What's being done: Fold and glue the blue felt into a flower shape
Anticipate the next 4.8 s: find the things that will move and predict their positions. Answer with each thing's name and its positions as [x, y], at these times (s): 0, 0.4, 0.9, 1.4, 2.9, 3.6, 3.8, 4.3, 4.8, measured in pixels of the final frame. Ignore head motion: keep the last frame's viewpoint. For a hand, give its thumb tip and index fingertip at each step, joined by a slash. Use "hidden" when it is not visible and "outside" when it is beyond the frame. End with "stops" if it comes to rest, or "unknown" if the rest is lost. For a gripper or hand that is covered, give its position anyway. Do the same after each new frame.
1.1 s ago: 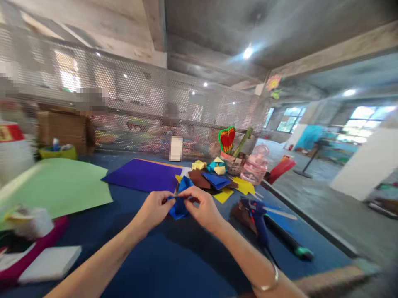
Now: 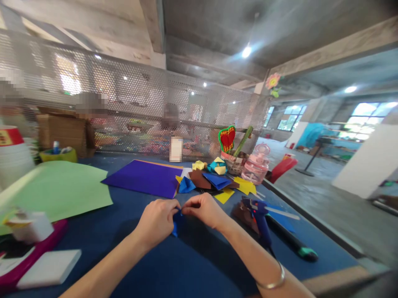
folded blue felt flower: [177, 220] [175, 219] [176, 212] [179, 210] [179, 220] [179, 221] [179, 220] [180, 200] [182, 196]
left hand: [182, 213]/[177, 211] [179, 214]/[174, 211] [178, 210]/[173, 206] [181, 210]/[178, 205] [181, 211]/[178, 208] [180, 210]/[174, 208] [180, 207]/[173, 206] [176, 195]/[170, 196] [179, 201]/[174, 204]
right hand: [179, 210]/[181, 210] [177, 212]/[180, 212] [176, 211]/[177, 206] [177, 209]/[178, 204] [177, 212]/[178, 205] [176, 212]/[177, 207] [176, 209]/[178, 206] [172, 206]/[171, 206] [181, 200]/[182, 198]

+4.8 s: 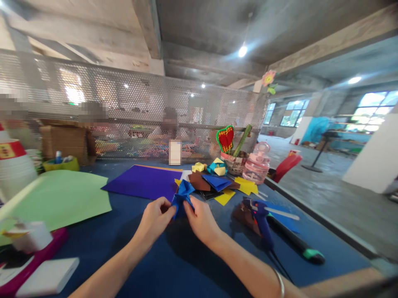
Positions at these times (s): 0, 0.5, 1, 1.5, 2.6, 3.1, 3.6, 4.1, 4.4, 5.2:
folded blue felt flower: [180, 199] [179, 204] [181, 201] hidden [179, 218] [181, 218] [180, 218] [181, 219] stops
dark blue hot glue gun: [261, 215] [261, 215] [261, 215] [261, 215] [261, 215] [261, 215] [259, 212] [270, 225] [220, 230] [205, 234]
left hand: [177, 204]/[173, 208] [176, 203]/[171, 206] [183, 208]/[180, 204] [168, 194]/[165, 198] [183, 207]/[182, 207] [180, 205]/[177, 205] [180, 205]/[177, 205] [181, 207]/[177, 207] [183, 209]/[179, 209] [184, 209]/[180, 211]

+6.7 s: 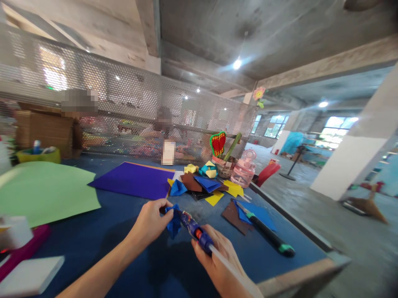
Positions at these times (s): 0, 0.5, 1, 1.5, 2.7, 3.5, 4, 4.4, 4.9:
folded blue felt flower: [173, 221] [174, 221] [174, 219] [173, 220] [170, 217] [173, 218] [169, 220] [165, 221] [167, 219]
dark blue hot glue gun: [197, 233] [197, 232] [249, 213] [247, 211] [251, 215] stops
right hand: [196, 239]/[196, 241] [195, 237]/[195, 241] [238, 215]/[237, 217] [241, 214]/[244, 212] [174, 206]/[174, 204] [182, 209]/[175, 207] [181, 216]/[171, 216] [179, 219]/[166, 215] [183, 197]/[183, 195]

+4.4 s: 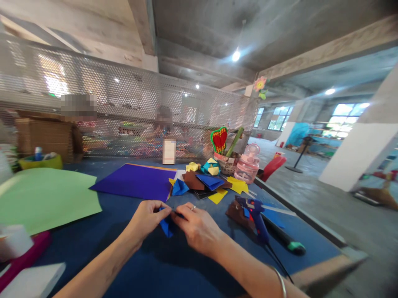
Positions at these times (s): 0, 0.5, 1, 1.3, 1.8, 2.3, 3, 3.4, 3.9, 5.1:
folded blue felt flower: [167, 223] [169, 220] [172, 220] [171, 223] [172, 217] [171, 210] [181, 199] [178, 200] [181, 194] [187, 187]
left hand: [174, 208]/[170, 212] [174, 205]/[169, 208] [175, 206]/[170, 207] [178, 208]/[174, 209] [177, 212]/[171, 214] [168, 199]/[165, 201] [172, 197]/[171, 197] [164, 194]/[165, 199] unknown
right hand: [181, 221]/[168, 216] [185, 198]/[185, 195] [181, 202]/[184, 202] [174, 210]/[177, 212] [172, 213]/[176, 215] [180, 202]/[177, 202] [182, 201]/[183, 199] [184, 199]/[184, 198] [188, 199]/[189, 198] [195, 190]/[194, 188]

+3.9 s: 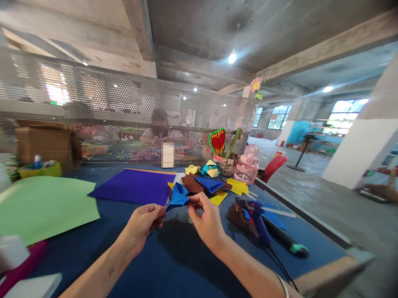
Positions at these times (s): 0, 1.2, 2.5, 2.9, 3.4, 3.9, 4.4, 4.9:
folded blue felt flower: [177, 198] [185, 191] [161, 199] [180, 195] stops
right hand: [186, 203]/[187, 202] [193, 193]/[192, 191] [184, 201]/[185, 203] [188, 197]/[187, 197] [178, 210]/[182, 202] [174, 218]/[180, 202] [179, 218]/[173, 198] [178, 222]/[168, 203]

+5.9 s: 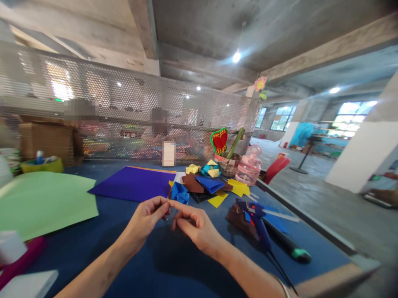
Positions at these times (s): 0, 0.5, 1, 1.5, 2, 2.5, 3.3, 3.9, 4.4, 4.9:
left hand: [172, 202]/[171, 209] [173, 204]/[169, 212] [180, 211]/[179, 215] [179, 213]/[174, 216] [175, 210]/[173, 213] [177, 220]/[178, 220] [181, 228]/[174, 230] [139, 296]/[136, 291] outside/[145, 292] [173, 219]/[168, 213]
right hand: [176, 223]/[164, 204] [180, 211]/[173, 197] [176, 211]/[175, 198] [176, 211]/[176, 198] [178, 216]/[177, 198] [182, 221]/[176, 199] [187, 204]/[182, 197] [184, 204]/[185, 195] [187, 201]/[188, 193] [187, 201]/[188, 193]

